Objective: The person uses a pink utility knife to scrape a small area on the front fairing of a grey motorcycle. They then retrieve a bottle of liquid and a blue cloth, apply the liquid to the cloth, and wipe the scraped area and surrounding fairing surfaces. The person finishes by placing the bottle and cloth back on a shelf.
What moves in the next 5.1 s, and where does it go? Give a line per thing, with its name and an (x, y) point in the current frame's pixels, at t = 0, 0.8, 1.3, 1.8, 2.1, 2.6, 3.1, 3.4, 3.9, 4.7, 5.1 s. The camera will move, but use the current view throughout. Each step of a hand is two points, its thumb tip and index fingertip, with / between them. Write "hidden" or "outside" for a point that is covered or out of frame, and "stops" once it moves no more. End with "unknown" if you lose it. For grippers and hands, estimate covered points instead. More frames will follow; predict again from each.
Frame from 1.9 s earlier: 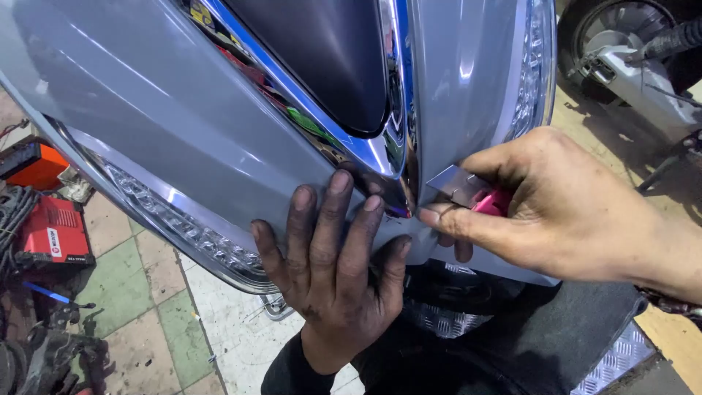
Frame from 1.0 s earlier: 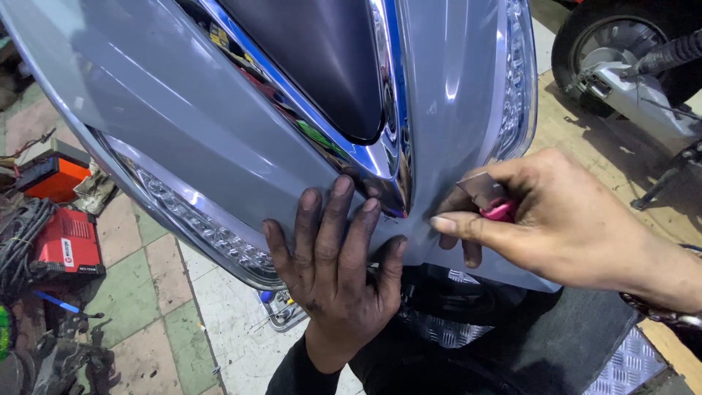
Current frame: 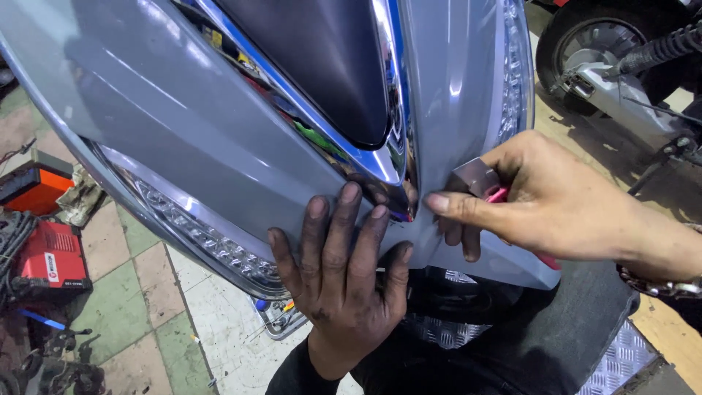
pink utility knife: (497, 197) (490, 200) (488, 199) (483, 214) (486, 210) (487, 210) (490, 210) (482, 214) (502, 217) (487, 219) (483, 236)
left hand: (407, 248)/(380, 211) (408, 247)/(379, 213) (408, 248)/(379, 215) (409, 248)/(381, 212) (407, 247)/(379, 211) (409, 248)/(380, 209) (410, 248)/(381, 210) (409, 246)/(382, 209) (406, 267)/(394, 230) (383, 263)/(381, 243) (371, 272)/(370, 248)
right hand: (430, 208)/(443, 243) (419, 215)/(437, 246) (417, 210)/(443, 251) (413, 223)/(436, 259) (415, 219)/(430, 254) (419, 217)/(439, 258) (423, 218)/(438, 257) (415, 243)/(443, 261) (440, 227)/(450, 247) (468, 232)/(469, 204) (449, 227)/(433, 218)

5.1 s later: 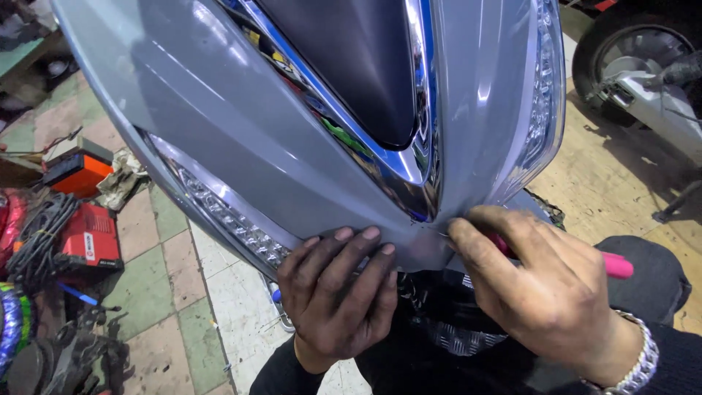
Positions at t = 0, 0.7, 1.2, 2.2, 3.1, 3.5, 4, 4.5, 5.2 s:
pink utility knife: (505, 246) (508, 262) (516, 258) (508, 265) (501, 276) (481, 312) (449, 308) (402, 318) (395, 320)
left hand: (389, 273)/(390, 250) (388, 279)/(394, 255) (392, 279)/(398, 255) (396, 285)/(401, 261) (406, 287)/(386, 274) (397, 315)/(411, 304) (421, 275)/(426, 279) (391, 242)/(391, 263) (398, 233)/(396, 257)
right hand: (469, 235)/(454, 224) (462, 245)/(445, 226) (449, 234)/(455, 223) (452, 242)/(456, 234) (443, 295)/(439, 263) (476, 342)/(434, 298) (430, 323)/(441, 257) (403, 314)/(386, 290) (399, 316)/(382, 300)

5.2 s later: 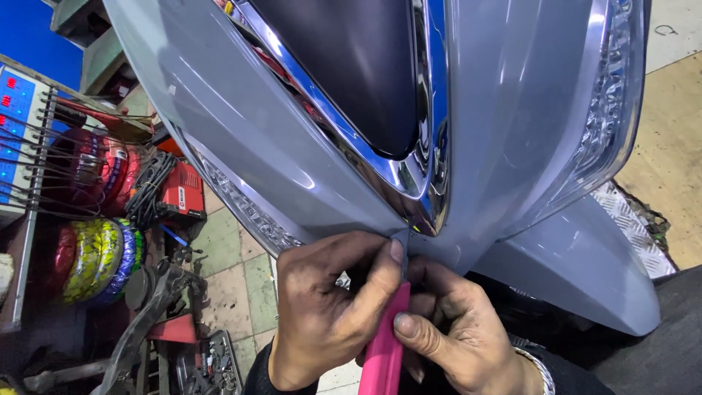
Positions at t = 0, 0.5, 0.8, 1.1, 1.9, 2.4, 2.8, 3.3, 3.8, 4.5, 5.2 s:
pink utility knife: (389, 327) (385, 336) (386, 327) (393, 328) (387, 333) (397, 326) (387, 331) (390, 326) (386, 329) (385, 333) (378, 338)
left hand: (397, 243)/(396, 266) (402, 245)/(405, 264) (397, 243)/(396, 267) (399, 238)/(388, 278) (396, 245)/(390, 278) (397, 236)/(379, 285) (400, 242)/(395, 277) (391, 236)/(376, 283) (396, 236)/(396, 268) (393, 235)/(376, 281) (395, 236)/(385, 279)
right hand: (398, 321)/(390, 299) (400, 324)/(387, 286) (397, 320)/(394, 301) (403, 319)/(386, 292) (399, 321)/(396, 291) (412, 312)/(388, 278) (404, 319)/(390, 279) (403, 308)/(394, 292) (404, 307)/(389, 271) (404, 307)/(391, 276) (398, 312)/(396, 280)

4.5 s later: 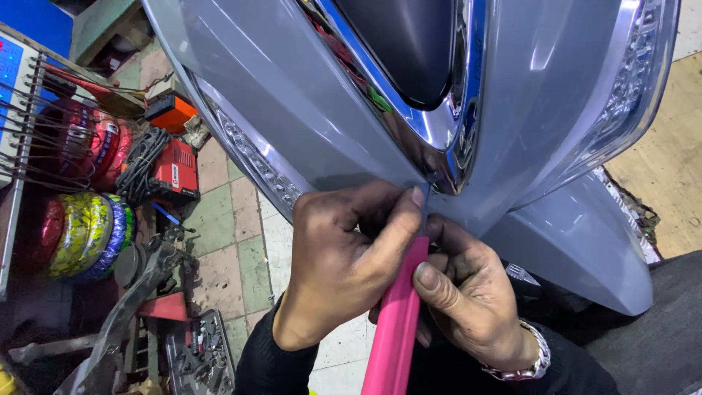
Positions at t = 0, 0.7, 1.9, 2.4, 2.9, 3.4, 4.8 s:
pink utility knife: (401, 294) (394, 298) (408, 301) (399, 299) (402, 304) (409, 301) (418, 303)
left hand: (418, 192)/(398, 240) (421, 193)/(406, 238) (426, 191)/(417, 234) (424, 194)/(415, 237) (428, 201)/(411, 245) (429, 193)/(402, 242) (433, 199)/(420, 232)
right hand: (420, 270)/(404, 244) (413, 276)/(408, 248) (430, 270)/(409, 244) (421, 273)/(408, 251) (423, 280)/(417, 255) (428, 273)/(409, 248) (433, 275)/(424, 249)

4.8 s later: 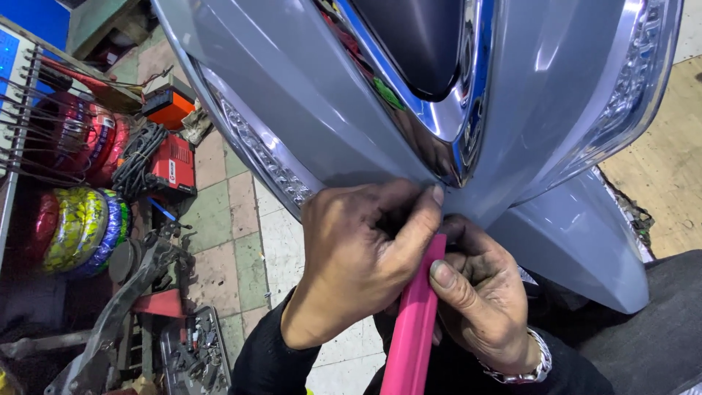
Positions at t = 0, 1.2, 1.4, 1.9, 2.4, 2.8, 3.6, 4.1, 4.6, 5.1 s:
pink utility knife: (419, 294) (429, 297) (445, 297) (499, 294) (543, 291) (572, 288) (601, 244) (614, 253) (587, 245) (585, 250)
left hand: (437, 189)/(423, 223) (437, 236)/(437, 213) (437, 228)/(431, 229) (442, 220)/(419, 161) (466, 260)/(474, 219) (454, 213)/(413, 148) (459, 162)/(380, 119) (479, 237)/(455, 220) (448, 214)/(446, 194) (489, 225)/(488, 208)
right hand: (434, 267)/(425, 243) (430, 297)/(436, 274) (440, 302)/(441, 266) (507, 285)/(504, 254) (540, 279)/(542, 251) (598, 278)/(538, 227) (607, 227)/(542, 210) (623, 234)/(556, 221) (591, 227)/(539, 216) (586, 235)/(538, 221)

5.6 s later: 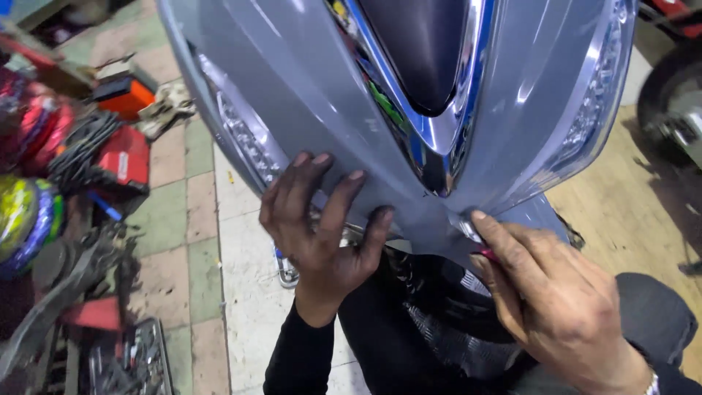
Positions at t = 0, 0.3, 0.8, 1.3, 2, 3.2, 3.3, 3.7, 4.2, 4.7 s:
pink utility knife: (490, 253) (490, 263) (484, 258) (491, 266) (485, 264) (503, 252) (504, 250) (503, 256) stops
left hand: (387, 207)/(355, 176) (379, 214)/(345, 180) (377, 218)/(349, 183) (374, 219)/(348, 183) (376, 221)/(351, 188) (378, 226)/(349, 191) (377, 225)/(348, 192) (376, 227)/(350, 192) stops
right hand: (477, 256)/(479, 213) (480, 256)/(486, 217) (477, 254)/(479, 212) (488, 256)/(493, 222) (479, 257)/(484, 221) (481, 253)/(481, 215) (480, 251)/(480, 210) (480, 256)/(481, 217) stops

